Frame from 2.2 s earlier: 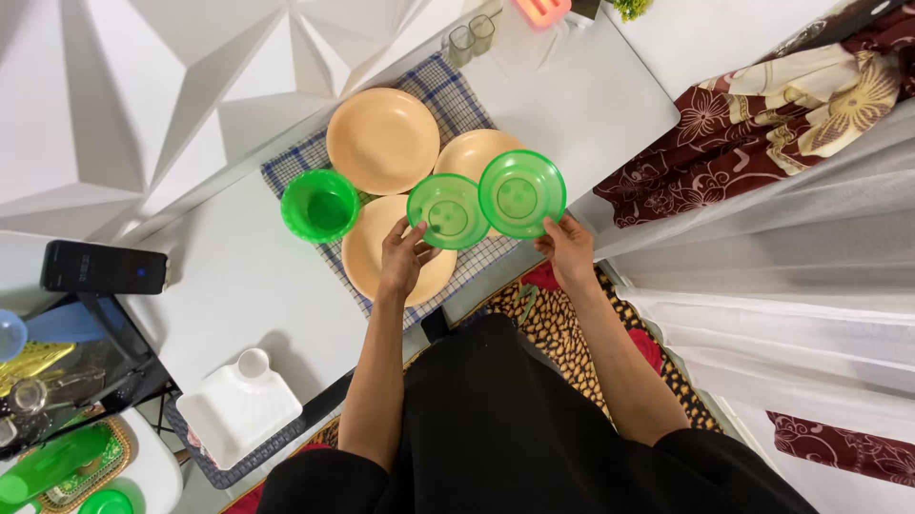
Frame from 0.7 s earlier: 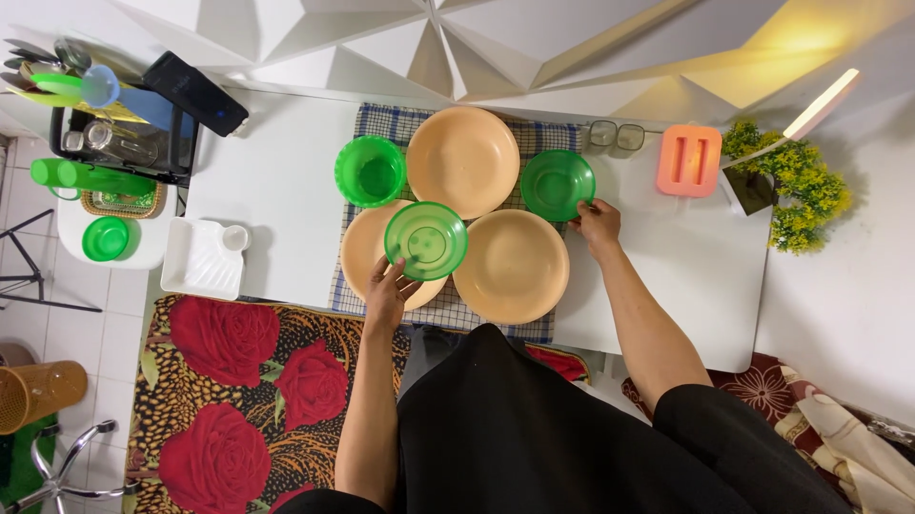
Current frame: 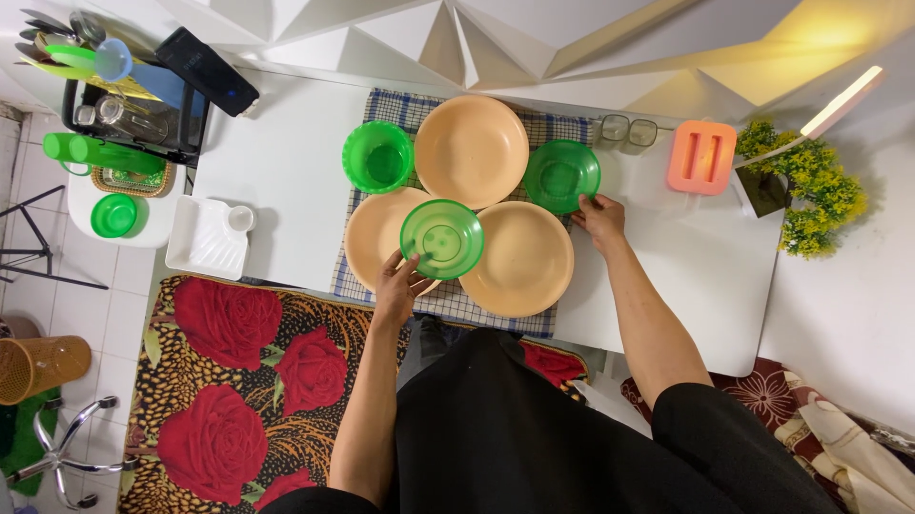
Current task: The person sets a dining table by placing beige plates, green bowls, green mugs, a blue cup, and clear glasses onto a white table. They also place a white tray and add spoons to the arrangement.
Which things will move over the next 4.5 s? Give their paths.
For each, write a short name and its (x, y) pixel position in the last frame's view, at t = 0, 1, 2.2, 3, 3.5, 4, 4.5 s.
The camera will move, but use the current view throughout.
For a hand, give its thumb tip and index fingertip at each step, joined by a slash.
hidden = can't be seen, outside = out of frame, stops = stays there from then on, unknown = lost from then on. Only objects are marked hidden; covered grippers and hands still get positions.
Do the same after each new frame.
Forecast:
translucent green plate: (442, 238) (517, 287) (602, 238) (590, 239) stops
left hand: (415, 254)/(417, 241) (484, 283)/(495, 271) (472, 296)/(478, 292) (463, 296)/(466, 291) (330, 341)/(327, 342) (202, 411)/(212, 409) (153, 395)/(158, 394)
right hand: (581, 195)/(577, 196) (546, 312)/(546, 305) (620, 265)/(621, 263) (588, 288)/(607, 284) (409, 320)/(418, 313) (242, 383)/(246, 374) (179, 363)/(182, 348)

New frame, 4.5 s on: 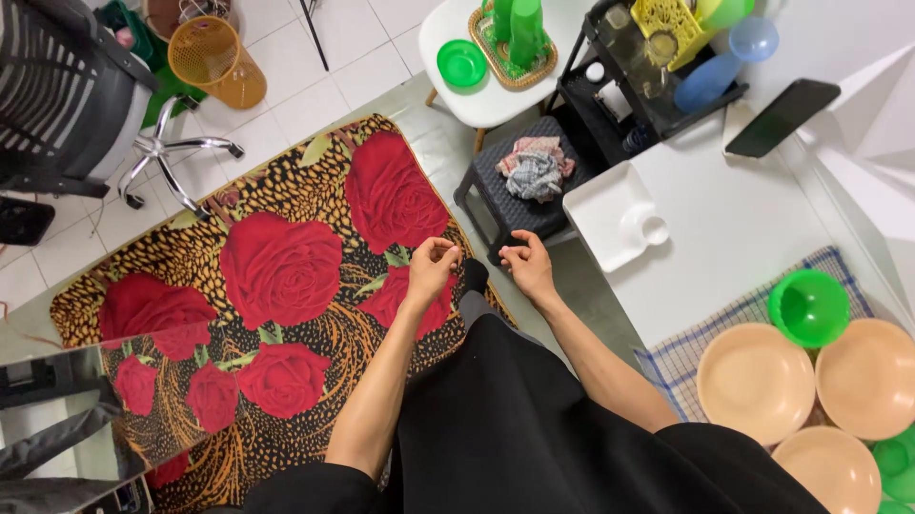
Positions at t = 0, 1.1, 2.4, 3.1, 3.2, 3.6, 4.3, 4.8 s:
green plastic mug: (506, 10) (506, 10) outside outside outside outside (516, 57) (538, 116)
green plastic mug: (526, 21) (526, 21) (528, 6) (537, 2) outside (540, 9) (541, 110) (539, 189)
left hand: (455, 247)/(453, 246) (433, 27)/(431, 30) outside/(489, 7) outside outside outside (506, 25)/(516, 22) (522, 85)/(522, 82)
right hand: (506, 250)/(512, 236) (487, 68)/(489, 71) (543, 21)/(545, 36) (554, 26)/(547, 28) (556, 26)/(549, 27) (560, 31)/(548, 26) (567, 120)/(581, 112) (560, 231)/(567, 221)

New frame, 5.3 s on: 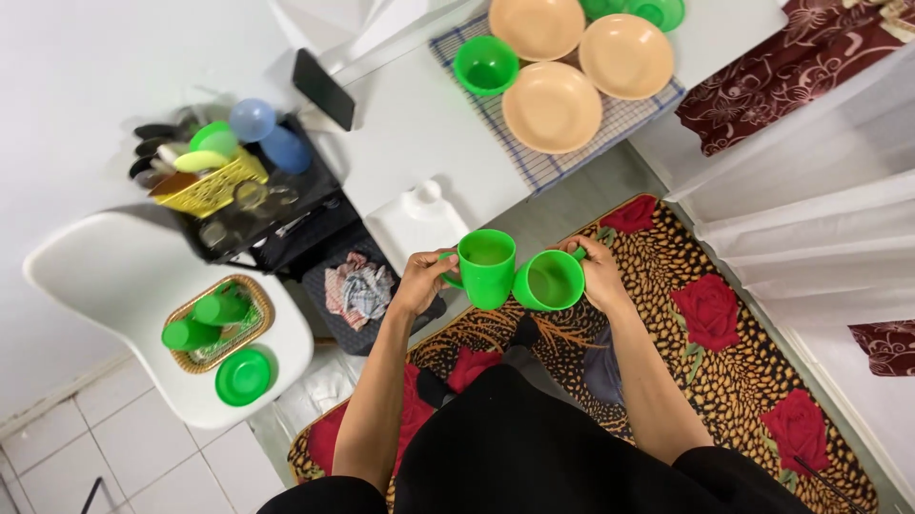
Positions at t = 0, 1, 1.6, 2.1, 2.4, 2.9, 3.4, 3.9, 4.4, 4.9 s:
green plastic mug: (486, 267) (671, 82) outside outside outside outside outside outside outside outside
green plastic mug: (550, 281) (689, 106) (711, 33) outside outside outside outside stops
left hand: (454, 257)/(457, 271) (637, 97)/(636, 97) (681, 20)/(670, 23) outside outside (706, 2)/(699, 9) outside outside outside outside
right hand: (560, 254)/(559, 255) (756, 99)/(740, 123) (767, 17)/(745, 24) outside outside outside outside outside outside outside

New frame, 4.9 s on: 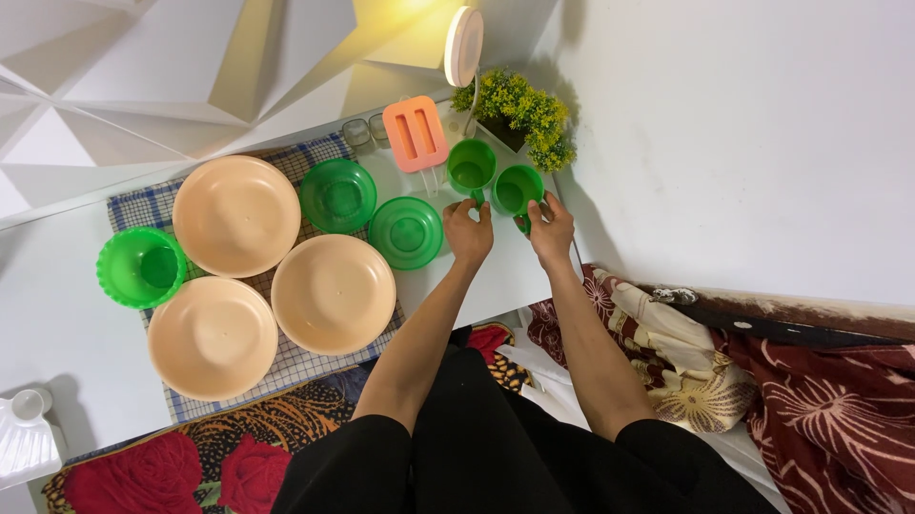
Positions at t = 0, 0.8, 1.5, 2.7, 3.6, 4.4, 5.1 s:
green plastic mug: (518, 191) (520, 178) (522, 163) (513, 160) (513, 160) (513, 160) hidden
left hand: (486, 204)/(477, 204) (486, 208)/(477, 208) (489, 210)/(476, 206) (430, 190)/(424, 184) (421, 203)/(406, 192) (311, 375)/(293, 364) outside
right hand: (531, 201)/(537, 188) (535, 189)/(537, 184) (536, 176)/(538, 174) (533, 185)/(543, 180) (539, 186)/(553, 179) (345, 346)/(359, 320) outside/(94, 502)

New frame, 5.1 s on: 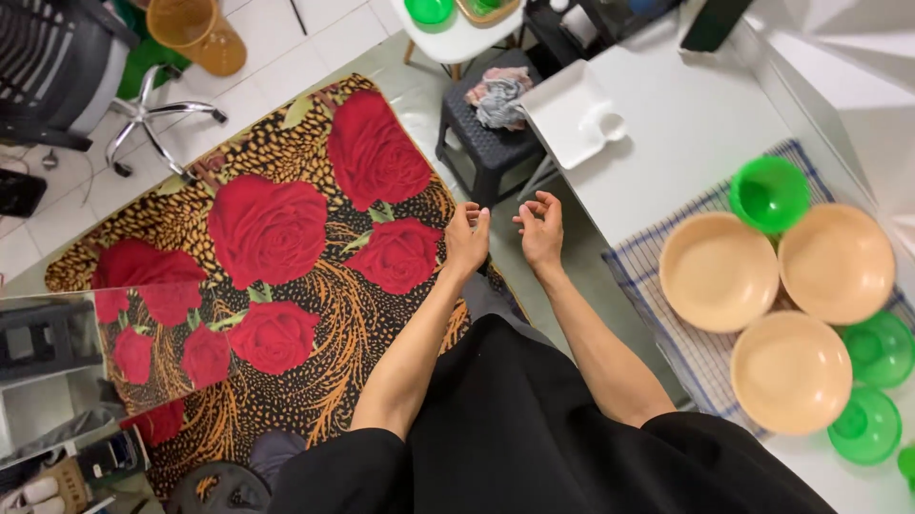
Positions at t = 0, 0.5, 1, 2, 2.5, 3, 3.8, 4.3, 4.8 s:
translucent green plate: (429, 7) (429, 7) (429, 7) (427, 7) outside (447, 20) (464, 22) (504, 47) (554, 174)
translucent green plate: hidden hidden hidden hidden (424, 22) (429, 20) (406, 14) (449, 8) (523, 110)
left hand: (484, 209)/(475, 206) (434, 106)/(429, 112) (413, 50)/(409, 55) (400, 31)/(403, 28) (411, 25)/(400, 25) (408, 19)/(407, 23) (389, 27)/(386, 25) (425, 17)/(429, 6) (496, 104)/(509, 95)
right hand: (524, 209)/(536, 194) (466, 116)/(472, 111) (450, 67)/(454, 70) (441, 38)/(452, 43) (451, 31)/(451, 38) (457, 54)/(457, 59) (472, 57)/(472, 60) (501, 87)/(501, 90) (538, 210)/(537, 211)

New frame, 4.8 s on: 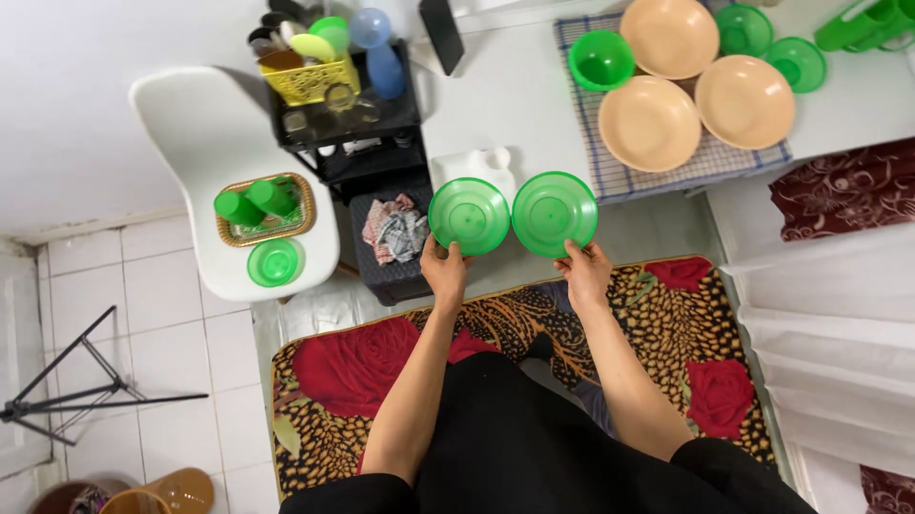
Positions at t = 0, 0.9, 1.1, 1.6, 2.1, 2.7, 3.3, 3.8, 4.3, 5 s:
translucent green plate: (555, 214) (807, 190) (823, 167) (868, 111) (834, 111) (819, 110) (847, 98) (872, 87) stops
translucent green plate: (469, 217) (699, 180) (713, 155) (772, 107) (771, 101) (782, 110) (836, 100) (855, 88) (838, 89) (836, 88)
left hand: (454, 239)/(444, 224) (677, 195)/(661, 185) (692, 168)/(677, 160) (752, 114)/(736, 112) (760, 112)/(743, 110) (773, 124)/(754, 122) (827, 106)/(812, 104) (840, 113)/(828, 119) (830, 108)/(824, 112) (825, 114)/(819, 118)
right hand: (570, 240)/(568, 241) (783, 224)/(775, 231) (802, 204)/(792, 211) (855, 151)/(838, 156) (830, 137)/(817, 145) (813, 136)/(802, 143) (876, 101)/(858, 107) (881, 98)/(874, 104) (860, 102)/(854, 107) (853, 103)/(846, 109)

